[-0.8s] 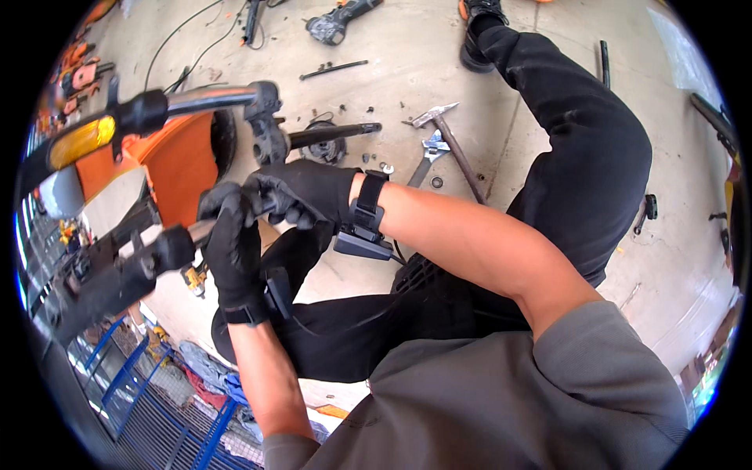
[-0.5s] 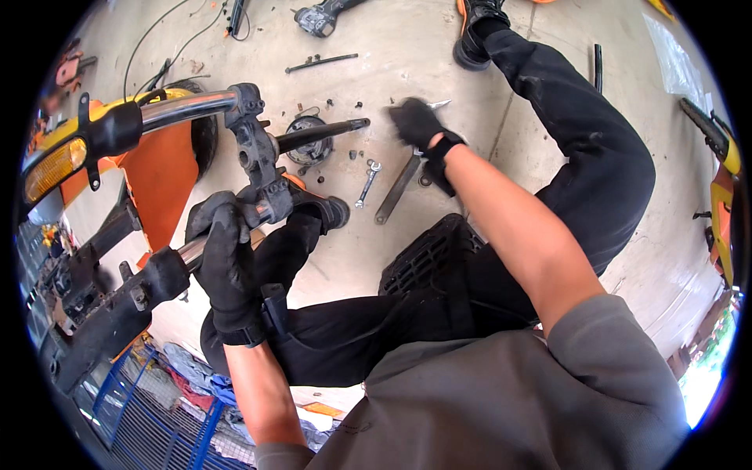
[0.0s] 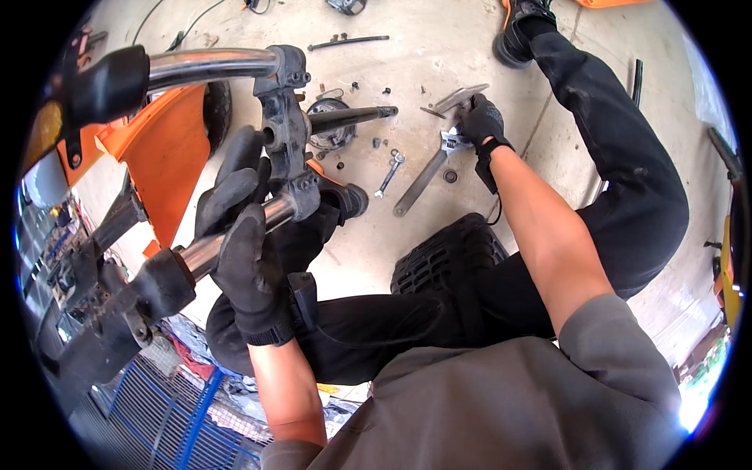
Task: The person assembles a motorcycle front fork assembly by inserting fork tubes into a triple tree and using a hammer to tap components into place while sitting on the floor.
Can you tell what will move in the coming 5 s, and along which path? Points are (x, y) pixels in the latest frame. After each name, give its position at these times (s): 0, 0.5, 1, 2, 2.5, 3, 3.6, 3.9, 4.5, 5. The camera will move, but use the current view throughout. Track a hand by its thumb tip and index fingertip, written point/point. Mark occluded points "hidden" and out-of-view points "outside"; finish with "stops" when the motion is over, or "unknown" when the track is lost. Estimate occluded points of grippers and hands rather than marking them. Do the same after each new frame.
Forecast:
motorcycle front fork assembly: (283, 135) (289, 134) (291, 79) (287, 36) (283, 13) (305, 16) (369, 39) (391, 51) (394, 59) (393, 58)
cross-peen hammer with brown handle: (466, 108) (372, 224) (347, 223) (289, 115) (280, 39) (335, 7) (376, 32) (409, 55) (410, 71) (413, 70)
left hand: (256, 218)/(245, 196) (280, 207)/(283, 197) (264, 115)/(267, 91) (265, 47)/(274, 41) (254, 8)/(263, 4) (280, 6)/(290, 6) (346, 31)/(357, 20) (367, 46)/(378, 40) (366, 42)/(372, 44) (368, 40)/(372, 40)
right hand: (458, 106)/(469, 100) (318, 19)/(326, 11) (298, 22)/(309, 17) (350, 59)/(358, 60) (340, 27)/(346, 22) (366, 1)/(370, 5) (396, 35)/(400, 37) (418, 58)/(423, 56) (421, 77)/(425, 68) (420, 69)/(427, 62)

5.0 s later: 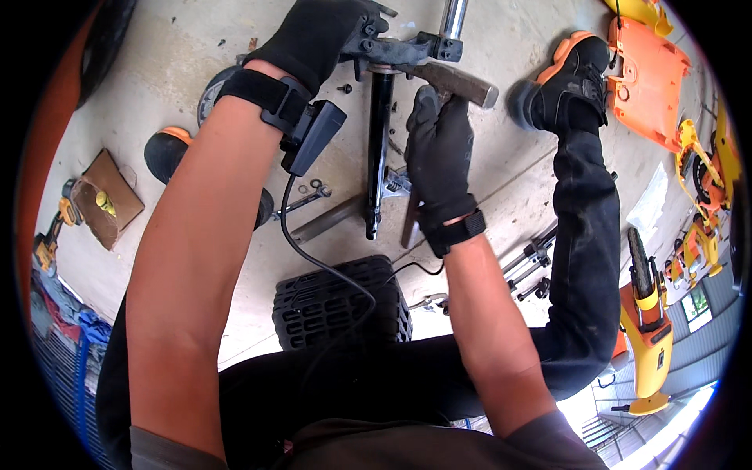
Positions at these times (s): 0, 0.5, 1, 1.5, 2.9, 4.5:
left hand: (370, 7)/(375, 10) (364, 9)/(369, 15) (363, 5)/(369, 12) (369, 6)/(375, 12) (368, 7)/(373, 15) (371, 24)/(373, 31)
right hand: (421, 94)/(431, 83) (432, 93)/(434, 89) (426, 94)/(417, 96) (431, 102)/(408, 116) (420, 109)/(406, 122) (419, 118)/(412, 130)

